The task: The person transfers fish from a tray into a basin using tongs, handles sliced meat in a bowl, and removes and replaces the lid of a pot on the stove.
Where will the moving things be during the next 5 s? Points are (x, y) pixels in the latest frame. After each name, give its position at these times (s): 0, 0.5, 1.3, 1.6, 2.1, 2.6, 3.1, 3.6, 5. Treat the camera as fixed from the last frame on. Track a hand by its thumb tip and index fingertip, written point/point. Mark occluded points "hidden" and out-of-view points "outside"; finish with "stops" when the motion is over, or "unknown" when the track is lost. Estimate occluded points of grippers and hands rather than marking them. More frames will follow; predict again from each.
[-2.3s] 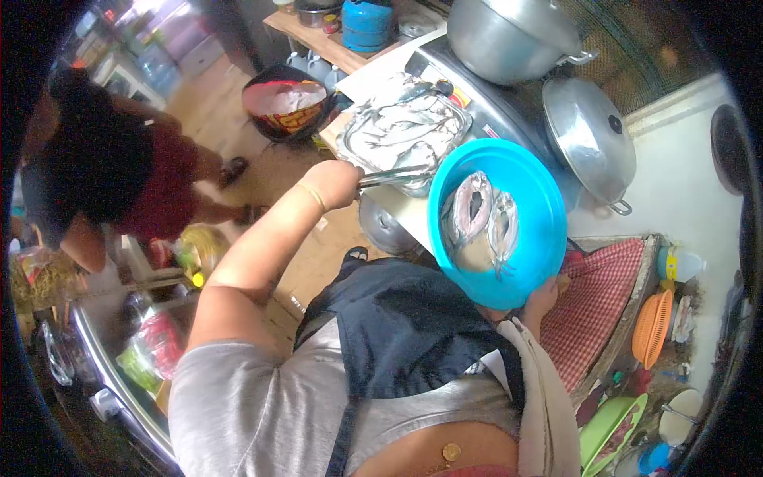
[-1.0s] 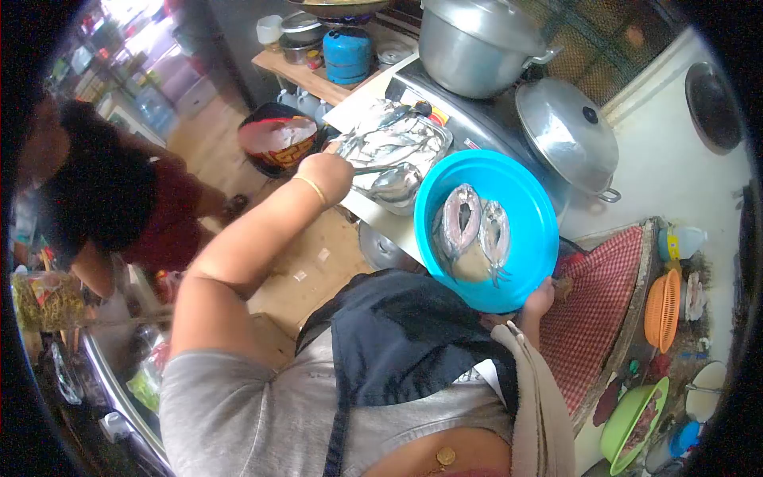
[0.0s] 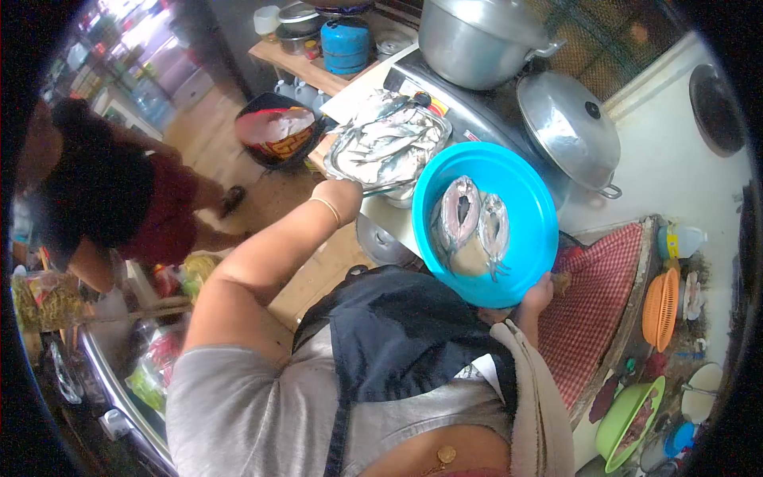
metal tongs with red handles: (379, 188) (383, 186) (353, 161) (349, 112) (349, 147) (370, 173) (350, 106) (360, 149) (375, 160)
split silver fish: (399, 173) (401, 171) (403, 154) (402, 120) (396, 154) (400, 167) (405, 122) (410, 126) hidden
left hand: (347, 201)/(348, 198) (357, 201)/(354, 193) (321, 174)/(326, 167) (313, 124)/(321, 119) (316, 138)/(316, 138) (342, 165)/(342, 163) (315, 111)/(319, 108) (331, 163)/(334, 149) (357, 190)/(357, 176)

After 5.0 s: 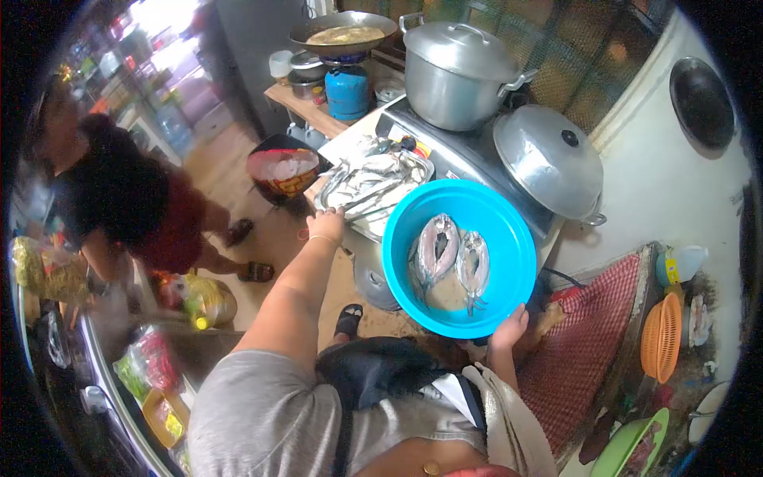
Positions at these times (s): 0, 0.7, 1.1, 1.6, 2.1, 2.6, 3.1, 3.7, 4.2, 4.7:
metal tongs with red handles: (361, 199) (343, 211) stops
aluminium stockpot lid: (463, 50) (463, 50) (463, 50) (463, 50) (463, 50) (447, 46) (457, 46) (449, 46) (458, 45) (458, 45)
left hand: (337, 222)/(339, 211) (303, 334)/(305, 327) (263, 329)/(262, 324) (236, 343)/(237, 340) (232, 324)/(229, 325) (234, 268)/(233, 265) (230, 270)/(226, 268) (233, 264)/(231, 263) (239, 278)/(237, 275) (231, 299)/(230, 297)
right hand: (524, 307)/(512, 306) (506, 317)/(511, 318) (300, 327)/(298, 323) (246, 309)/(251, 308) (306, 159)/(309, 160) (461, 24)/(467, 21) (478, 23)/(480, 23) (471, 30)/(474, 26) (327, 30)/(325, 26) (277, 233)/(279, 232)

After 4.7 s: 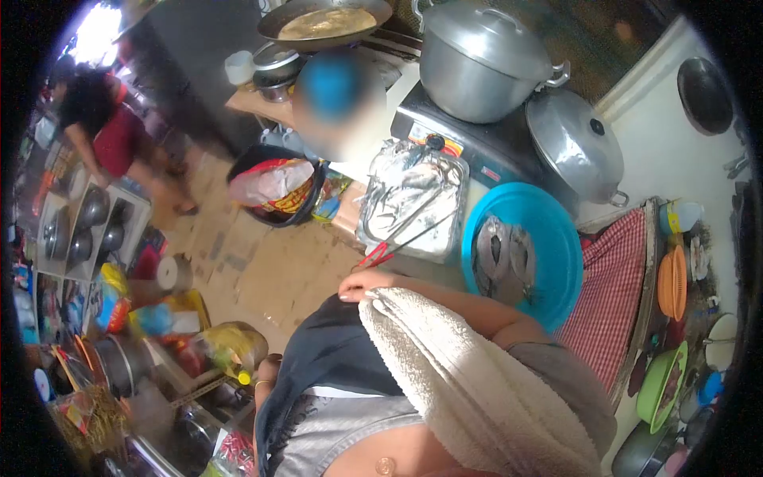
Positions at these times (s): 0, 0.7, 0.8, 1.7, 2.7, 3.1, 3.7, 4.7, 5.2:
blue plastic basin: (521, 254) (521, 254) (521, 254) (521, 254) (452, 309) outside outside stops
left hand: (285, 359)/(281, 356) (301, 406)/(298, 403) (307, 408)/(303, 404) (438, 339)/(429, 325) (404, 409)/(376, 389) outside outside (462, 383)/(455, 362) (474, 351)/(477, 336)
right hand: (344, 295)/(341, 289) (406, 265)/(419, 270) (403, 270)/(411, 267) (566, 253)/(571, 243) (551, 259)/(550, 243) (303, 425)/(300, 413) outside (503, 346)/(508, 341) (500, 366)/(507, 363)

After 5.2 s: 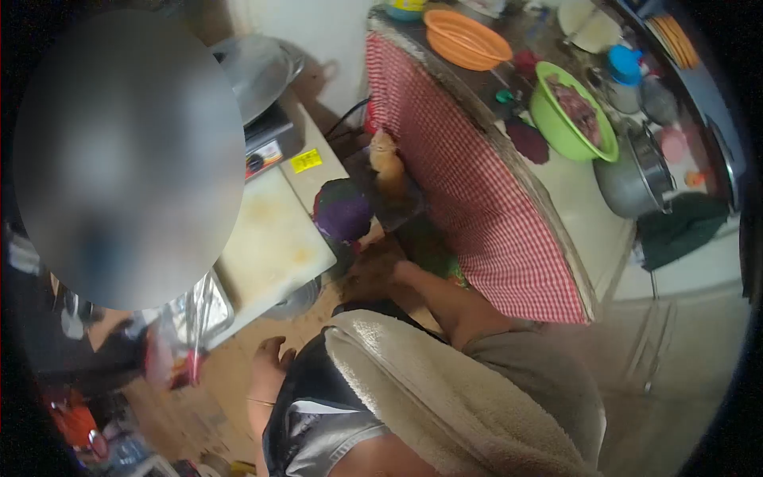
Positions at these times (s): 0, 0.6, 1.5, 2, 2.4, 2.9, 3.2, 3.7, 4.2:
green bowl of sliced meat: (573, 112) (573, 112) (578, 110) (577, 118) (543, 94) (340, 176) (277, 238) (257, 233) (260, 231)
left hand: (291, 352)/(282, 338) (332, 328)/(325, 309) (555, 81)/(541, 75) (529, 87)/(525, 82) (495, 72)/(483, 66) (274, 228)/(259, 231) (227, 295)/(219, 295) (213, 288)/(212, 291) (221, 294)/(203, 300)
right hand: (389, 290)/(395, 278) (491, 223)/(495, 221) (617, 151)/(609, 142) (626, 154)/(619, 148) (614, 119)/(604, 111) (426, 116)/(403, 120) (336, 176)/(323, 180) (305, 171)/(304, 168) (303, 172)/(302, 155)

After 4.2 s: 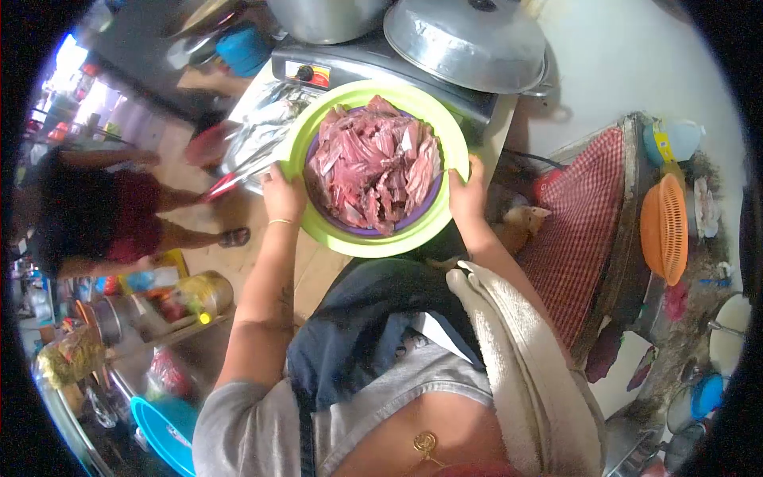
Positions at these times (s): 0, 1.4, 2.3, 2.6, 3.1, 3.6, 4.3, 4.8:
purple cloth pot holder: (450, 231) (450, 231) (450, 231) (450, 231) (450, 231) (450, 231) (463, 215) (488, 270)
slice of raw meat: (421, 173) (426, 144) (373, 136) (348, 153) (343, 157) hidden hidden hidden
left hand: (293, 175)/(277, 163) (305, 197)/(304, 192) (306, 198)/(303, 191) (305, 197)/(303, 191) (305, 195)/(299, 184) (463, 268)/(470, 254) (455, 233)/(460, 222) (469, 270)/(478, 256)
right hand: (453, 171)/(468, 158) (432, 136)/(435, 133) (360, 103)/(373, 96) (365, 149)/(367, 130) (498, 225)/(502, 226) (486, 307)/(486, 308) (491, 312)/(491, 315) (489, 295)/(489, 297)

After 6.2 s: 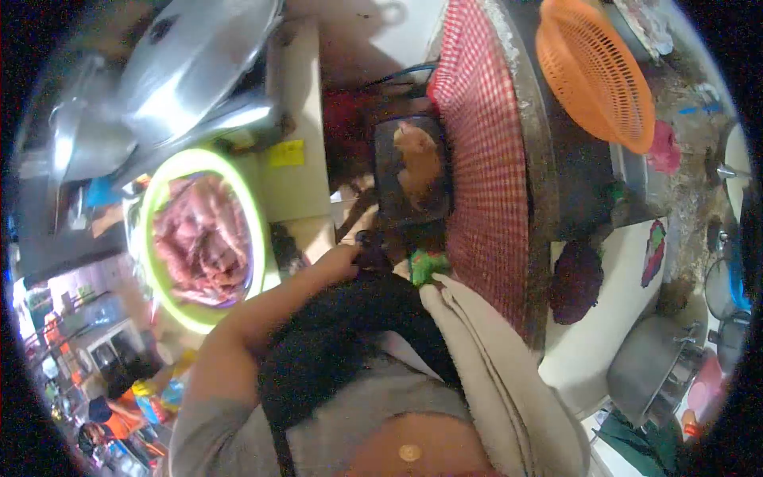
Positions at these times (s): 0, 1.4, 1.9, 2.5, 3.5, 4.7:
purple cloth pot holder: (373, 253) (212, 364) (185, 357) (37, 218) hidden hidden
left hand: (356, 269)/(363, 253) (207, 365)/(208, 366) (171, 359)/(174, 358) (30, 232)/(31, 222) unknown
right hand: (430, 271)/(432, 270) (231, 259)/(222, 240) (230, 259)/(232, 241) (224, 302)/(220, 291) (220, 301)/(218, 293) (236, 298)/(236, 289)

